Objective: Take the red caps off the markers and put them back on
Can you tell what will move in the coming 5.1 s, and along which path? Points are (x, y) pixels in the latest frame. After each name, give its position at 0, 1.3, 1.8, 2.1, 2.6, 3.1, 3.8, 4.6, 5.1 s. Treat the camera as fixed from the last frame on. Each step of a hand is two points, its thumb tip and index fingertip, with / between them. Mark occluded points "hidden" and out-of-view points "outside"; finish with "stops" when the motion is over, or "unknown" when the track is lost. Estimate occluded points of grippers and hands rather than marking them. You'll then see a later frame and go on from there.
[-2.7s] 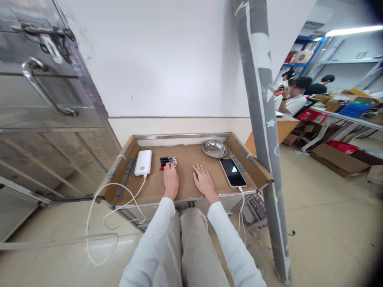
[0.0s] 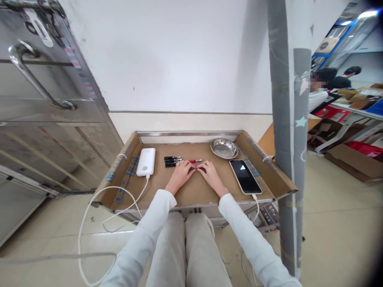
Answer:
black-capped marker: (171, 165) (194, 164) (189, 162) (194, 164) stops
black-capped marker: (172, 163) (172, 163) (172, 163) (172, 163) (172, 163) (172, 163) (172, 163) (186, 167) (192, 162)
left hand: (194, 169)/(194, 168) (196, 164)/(196, 158) (189, 163)/(189, 160) (193, 166)/(197, 163) (197, 173)/(200, 172) (193, 170)/(195, 168) (187, 163)/(188, 164) (182, 170)/(182, 168) (184, 156)/(183, 152)
right hand: (199, 168)/(197, 168) (199, 165)/(196, 166) (202, 166)/(199, 163) (202, 164)/(199, 160) (198, 166)/(196, 160) (201, 161)/(199, 153) (200, 165)/(195, 165) (197, 163)/(193, 160) (201, 167)/(199, 164)

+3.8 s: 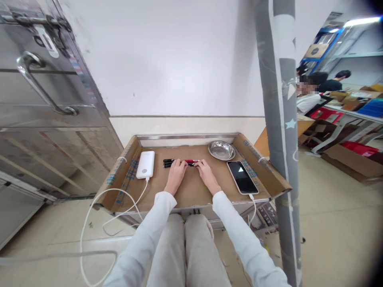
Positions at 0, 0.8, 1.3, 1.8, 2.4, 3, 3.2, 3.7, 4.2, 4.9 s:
black-capped marker: (168, 166) (184, 168) (190, 163) (192, 167) stops
black-capped marker: (168, 163) (168, 163) (168, 163) (168, 163) (168, 163) (174, 163) (173, 164) (192, 170) stops
left hand: (185, 165)/(186, 166) (180, 172)/(181, 170) (183, 158)/(182, 154) (184, 170)/(187, 168) (189, 170)/(190, 169) (171, 165)/(172, 162) (171, 166)/(170, 164) (194, 169)/(193, 164) (187, 171)/(188, 169) (191, 176)/(191, 175)
right hand: (198, 166)/(193, 167) (195, 165)/(191, 162) (199, 168)/(197, 166) (194, 173)/(190, 173) (197, 170)/(194, 170) (192, 173)/(187, 171) (193, 173)/(188, 171) (196, 167)/(192, 168) (200, 170)/(198, 167) (196, 175)/(193, 175)

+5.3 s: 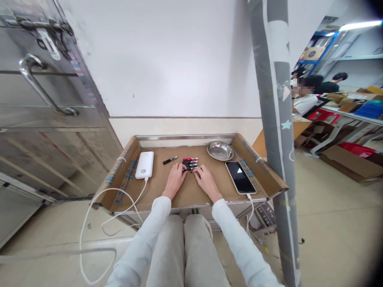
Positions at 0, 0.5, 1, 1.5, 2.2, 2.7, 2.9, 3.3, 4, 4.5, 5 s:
black-capped marker: (170, 159) (171, 160) (189, 168) (188, 173) (189, 172) stops
left hand: (186, 171)/(186, 169) (172, 162)/(171, 161) (192, 168)/(192, 161) (182, 172)/(181, 170) (191, 183)/(193, 183) (188, 175)/(190, 175) (187, 175)/(188, 175) (181, 169)/(180, 169) (171, 167)/(172, 166) (187, 174)/(187, 174) (187, 168)/(187, 167)
right hand: (197, 172)/(193, 172) (194, 174)/(189, 172) (195, 167)/(192, 167) (196, 175)/(195, 171) (195, 178)/(191, 175) (197, 174)/(194, 174) (197, 174)/(194, 175) (200, 170)/(197, 167) (204, 169)/(200, 163) (196, 176)/(195, 175) (196, 167)/(194, 166)

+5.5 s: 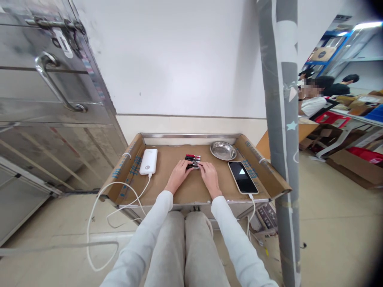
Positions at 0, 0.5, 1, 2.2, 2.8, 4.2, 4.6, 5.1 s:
black-capped marker: (193, 165) (193, 165) (193, 165) (193, 164) (194, 164) (188, 165) (179, 164) (174, 164)
black-capped marker: (194, 167) (195, 166) hidden (173, 161) stops
left hand: (193, 169)/(193, 166) (193, 169)/(192, 168) (191, 167)/(193, 163) (189, 168)/(191, 168) (190, 168)/(192, 168) (186, 164)/(186, 161) (177, 164)/(178, 163) (188, 164)/(190, 164)
right hand: (200, 166)/(197, 164) (205, 165)/(202, 165) (198, 169)/(195, 160) (197, 168)/(197, 168) (198, 167)/(197, 168) (195, 172)/(193, 157) (200, 168)/(196, 162) (200, 165)/(199, 164)

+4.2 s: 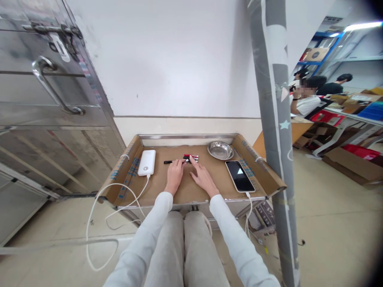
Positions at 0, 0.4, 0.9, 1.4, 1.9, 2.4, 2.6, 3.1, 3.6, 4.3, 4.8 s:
black-capped marker: (189, 160) (189, 160) (191, 161) (191, 161) (192, 162) (194, 166) (190, 165) (179, 164) (167, 167) (171, 166) (171, 166)
black-capped marker: (184, 164) (176, 164) (171, 163) stops
left hand: (184, 164)/(185, 162) (175, 165)/(176, 164) (186, 165)/(189, 164) (189, 164)/(191, 164) (191, 164)/(194, 162) (193, 167)/(194, 163) (193, 166)/(192, 164) (180, 164)/(178, 162) (177, 168)/(177, 163) (190, 164)/(190, 164) (190, 164)/(194, 163)
right hand: (193, 172)/(191, 157) (198, 168)/(194, 162) (198, 165)/(197, 164) (195, 164)/(195, 164) (197, 163)/(193, 162) (203, 162)/(200, 161) (203, 163)/(200, 162) (196, 166)/(192, 158) (197, 165)/(194, 160) (197, 164)/(196, 164) (195, 165)/(194, 165)

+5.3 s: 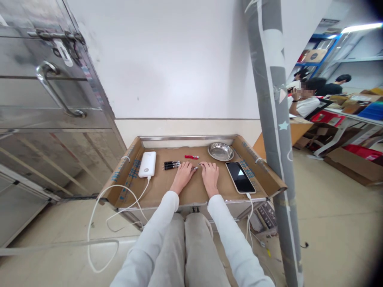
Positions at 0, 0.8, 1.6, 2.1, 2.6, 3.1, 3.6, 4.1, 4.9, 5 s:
red-capped marker: (191, 157) (191, 157) (191, 157) (191, 157) (191, 157) (197, 162) (192, 167) (169, 174) (174, 173) (174, 173)
black-capped marker: (194, 167) (167, 171) (171, 170) stops
left hand: (195, 169)/(193, 168) (174, 171)/(176, 166) (192, 167)/(193, 166) (191, 167)/(191, 167) (189, 168)/(192, 167) (196, 165)/(196, 164) (189, 169)/(191, 167) (179, 172)/(184, 168) (191, 176)/(195, 178) (191, 177)/(195, 179)
right hand: (203, 165)/(201, 164) (200, 166)/(196, 159) (197, 167)/(196, 168) (196, 167)/(195, 168) (195, 168)/(194, 168) (202, 164)/(201, 164) (198, 169)/(194, 166) (200, 175)/(199, 167) (201, 177)/(200, 170) (201, 177)/(200, 170)

